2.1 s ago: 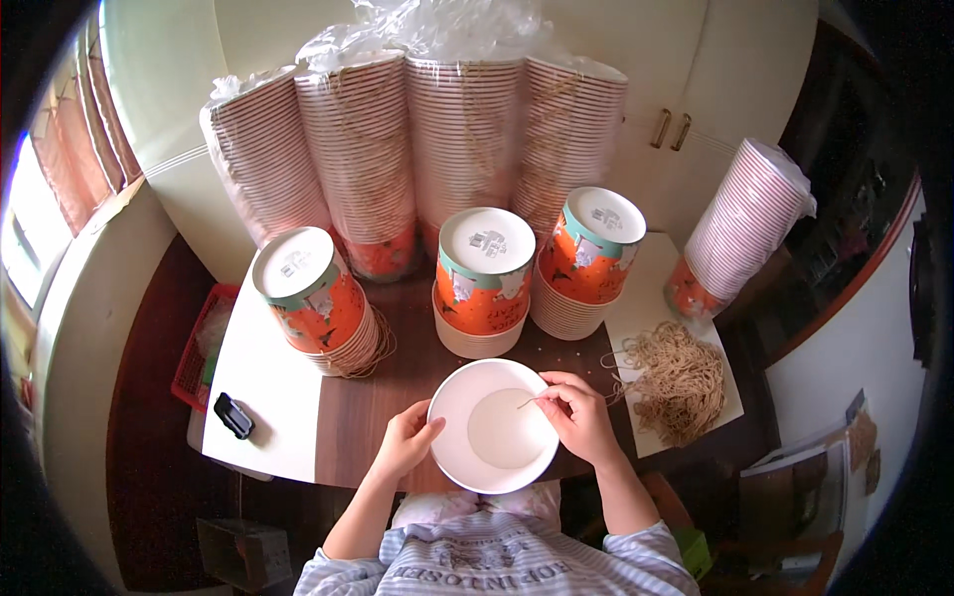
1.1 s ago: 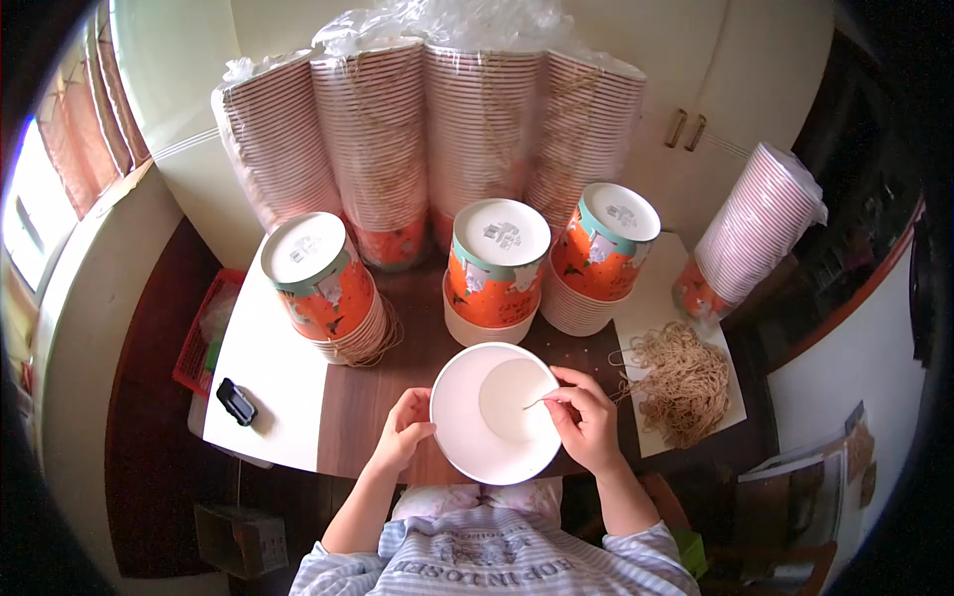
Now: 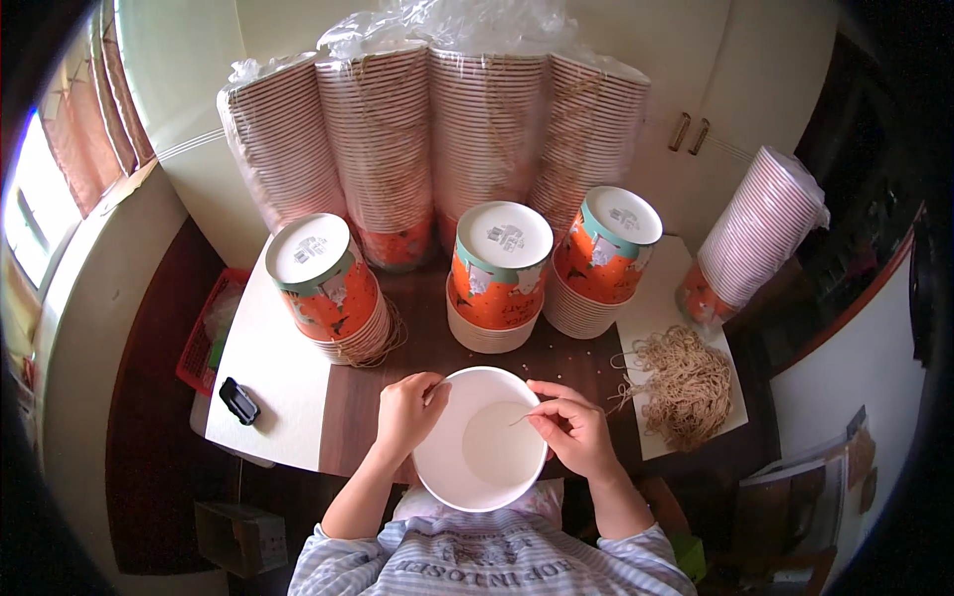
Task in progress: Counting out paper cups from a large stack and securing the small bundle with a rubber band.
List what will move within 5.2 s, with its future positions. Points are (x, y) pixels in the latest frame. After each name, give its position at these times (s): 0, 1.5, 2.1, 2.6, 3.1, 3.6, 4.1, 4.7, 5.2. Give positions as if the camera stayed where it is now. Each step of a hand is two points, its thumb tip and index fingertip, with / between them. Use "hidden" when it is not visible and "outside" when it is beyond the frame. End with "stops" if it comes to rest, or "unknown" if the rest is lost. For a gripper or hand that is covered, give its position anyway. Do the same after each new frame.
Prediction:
orange paper bucket with white inside: (480, 438) (508, 423) (524, 427) stops
piece of tan twine: (531, 413) (545, 378) (569, 391) (569, 391) (569, 391) (568, 389) (487, 401) (477, 394) (461, 398)
left hand: (447, 387)/(442, 384) (451, 403)/(456, 382) (472, 421)/(470, 398) (473, 422)/(470, 398) (468, 416)/(470, 398) (452, 404)/(459, 395) (452, 393)/(458, 387) (466, 396)/(470, 395) (458, 387)/(457, 386)
right hand: (534, 419)/(533, 410) (545, 382)/(548, 377) (485, 403)/(487, 399) (485, 397)/(487, 393) (484, 401)/(484, 399) (478, 404)/(479, 399) (491, 407)/(495, 400) (489, 397)/(486, 389) (463, 428)/(469, 420)

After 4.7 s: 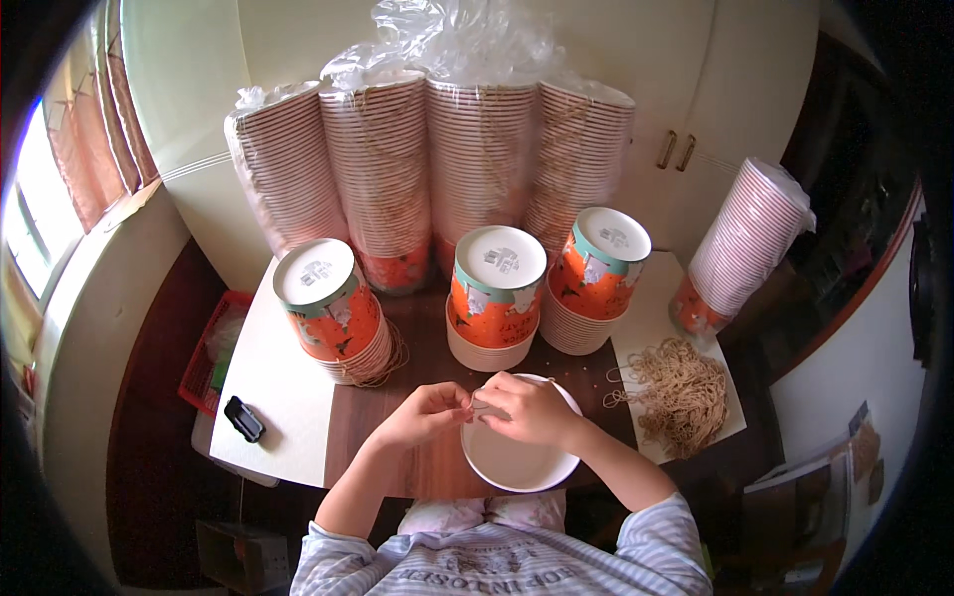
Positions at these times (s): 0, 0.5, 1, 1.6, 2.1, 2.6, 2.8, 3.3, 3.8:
left hand: (466, 411)/(470, 410) (458, 403)/(457, 401) (458, 402)/(458, 392) (453, 412)/(452, 401) (456, 409)/(459, 394) (458, 408)/(459, 402) (457, 407)/(458, 407) (453, 406)/(458, 409) (460, 416)/(465, 411)
right hand: (488, 411)/(485, 404) (465, 442)/(469, 433) (470, 410)/(474, 405) (470, 408)/(473, 402) (471, 405)/(471, 398) (470, 405)/(471, 401) (470, 406)/(470, 402) (470, 418)/(466, 403) (473, 404)/(474, 399)

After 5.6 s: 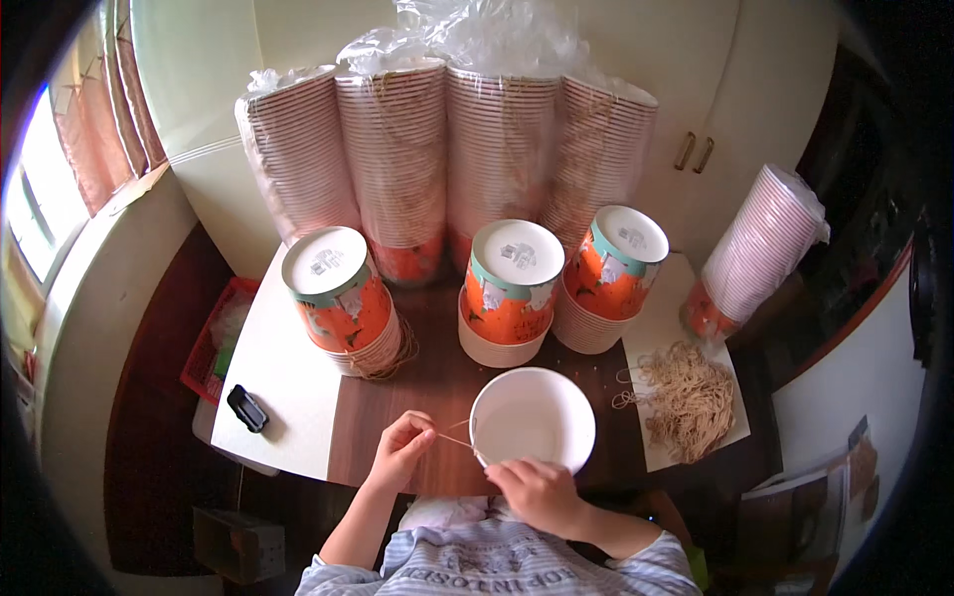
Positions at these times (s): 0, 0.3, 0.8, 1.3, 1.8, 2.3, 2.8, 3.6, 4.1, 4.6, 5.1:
orange paper bucket with white inside: (532, 425) (514, 403) (518, 403) (518, 409) (513, 411) (519, 406) (519, 410) (517, 400) (517, 412) (525, 432) (525, 432)
piece of tan twine: (459, 441) (491, 447) (471, 470) (475, 476) (480, 476) (472, 489) (476, 487) (483, 481) (520, 490) (535, 461) (538, 423)
left hand: (434, 432)/(432, 434) (459, 456)/(460, 453) (462, 493)/(465, 488) (469, 493)/(470, 494) (473, 479)/(475, 481) (474, 453)/(476, 455) (480, 464)/(475, 462) (461, 444)/(459, 432) (477, 478)/(489, 462) (509, 472)/(528, 465) (487, 439)/(485, 431)
right hand: (499, 479)/(496, 467) (529, 464)/(527, 456) (472, 519)/(470, 512) (470, 515)/(468, 508) (481, 527)/(471, 523) (476, 529)/(479, 528) (480, 528)/(480, 526) (496, 528)/(503, 526) (572, 548)/(572, 559) (616, 388)/(606, 420) (499, 433)/(496, 426)

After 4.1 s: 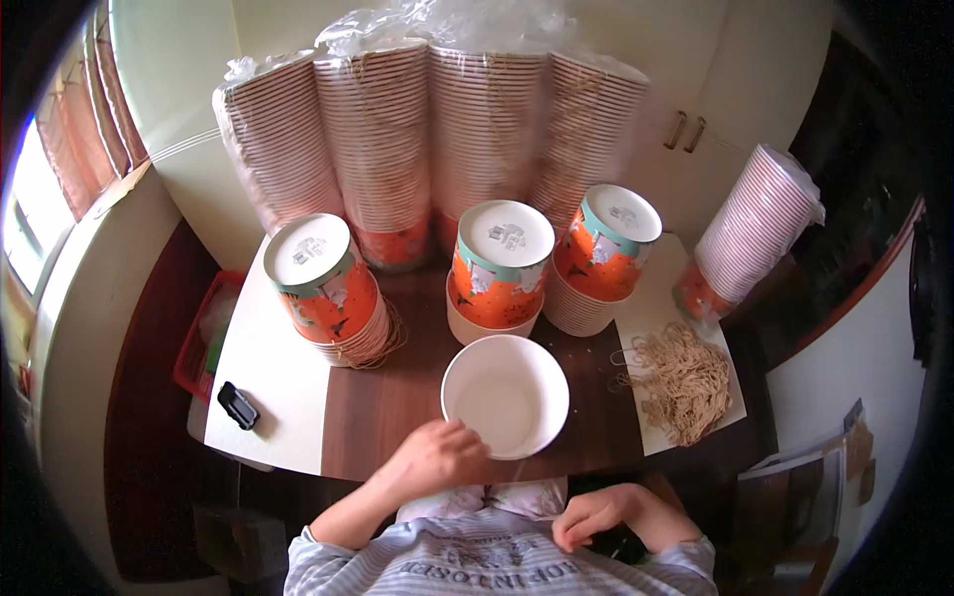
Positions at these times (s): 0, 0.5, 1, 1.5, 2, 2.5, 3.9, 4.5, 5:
orange paper bucket with white inside: (505, 396) (516, 419) (516, 419) (516, 419) (516, 418) (515, 418) (541, 409) (555, 393) (555, 393)
piece of tan twine: (514, 477) (528, 448) (528, 408) (529, 371) (523, 371) (520, 370) (543, 373) (525, 393) (524, 388)
left hand: (470, 466)/(481, 450) (501, 460)/(521, 451) (477, 427)/(475, 418) (462, 373)/(467, 366) (459, 377)/(466, 370) (460, 382)/(470, 370) (495, 403)/(496, 403) (499, 397)/(502, 398) (494, 400)/(495, 401)
right hand: (571, 533)/(572, 544) (607, 370)/(599, 403) (489, 421)/(485, 413) (491, 382)/(490, 377) (486, 378)/(486, 375) (484, 378)/(482, 373) (500, 383)/(485, 373) (515, 409)/(510, 399) (508, 393)/(503, 388)

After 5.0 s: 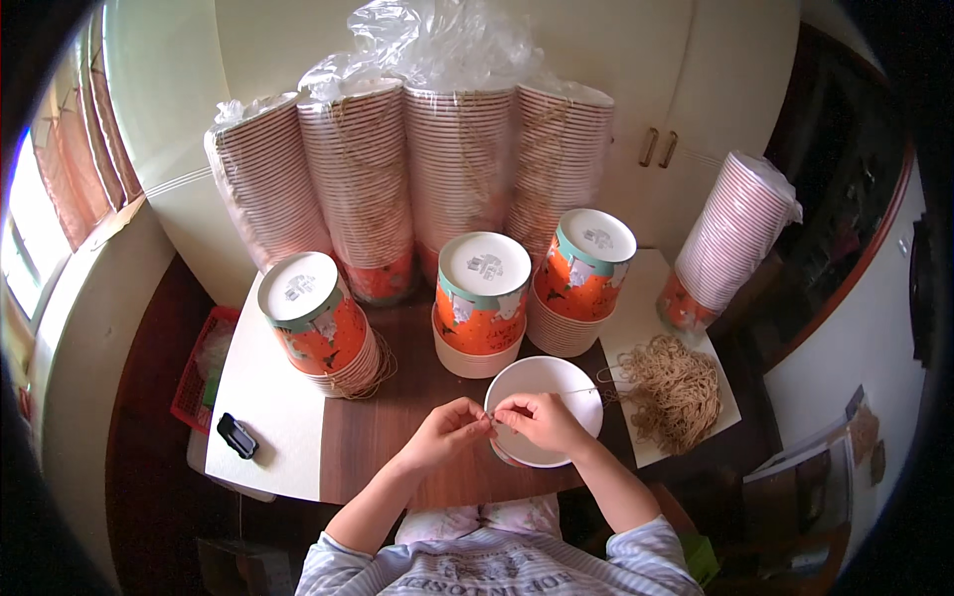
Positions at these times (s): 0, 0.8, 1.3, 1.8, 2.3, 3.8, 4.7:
piece of tan twine: (514, 410) (503, 425) (494, 427) stops
left hand: (485, 422)/(486, 423) (488, 433)/(481, 417) (475, 428)/(469, 415) (475, 438)/(474, 428) (476, 435)/(475, 425) (472, 433)/(466, 417) (480, 432)/(477, 426)
right hand: (498, 415)/(494, 411) (493, 435)/(491, 410) (494, 428)/(495, 413) (491, 428)/(498, 412) unknown

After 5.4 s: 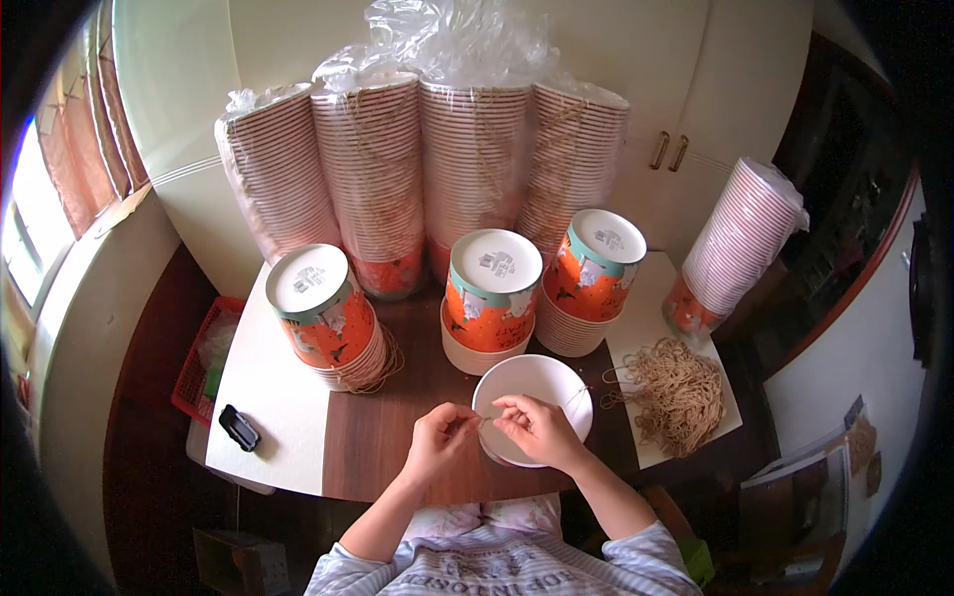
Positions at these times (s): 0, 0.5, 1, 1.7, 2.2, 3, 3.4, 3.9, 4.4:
orange paper bucket with white inside: (532, 411) (533, 411) (532, 411) (531, 410) (525, 406) (521, 407) (540, 407) stops
piece of tan twine: (498, 419) (497, 421) (498, 421) (475, 454) (487, 475) (484, 479) (490, 473) (497, 468) (591, 418)
left hand: (475, 423)/(474, 417) (473, 424)/(474, 420) (485, 429)/(482, 420) (466, 441)/(466, 435) (479, 458)/(487, 457) (470, 443)/(477, 445) (487, 436)/(491, 440) (499, 431)/(501, 435) (450, 421)/(451, 407)
right hand: (500, 420)/(501, 408) (500, 415)/(503, 415) (496, 421)/(499, 411) (483, 483)/(474, 472) (492, 492)/(486, 484) (497, 495)/(496, 493) (497, 493)/(502, 493) (505, 488)/(510, 490) (554, 461)/(557, 449)

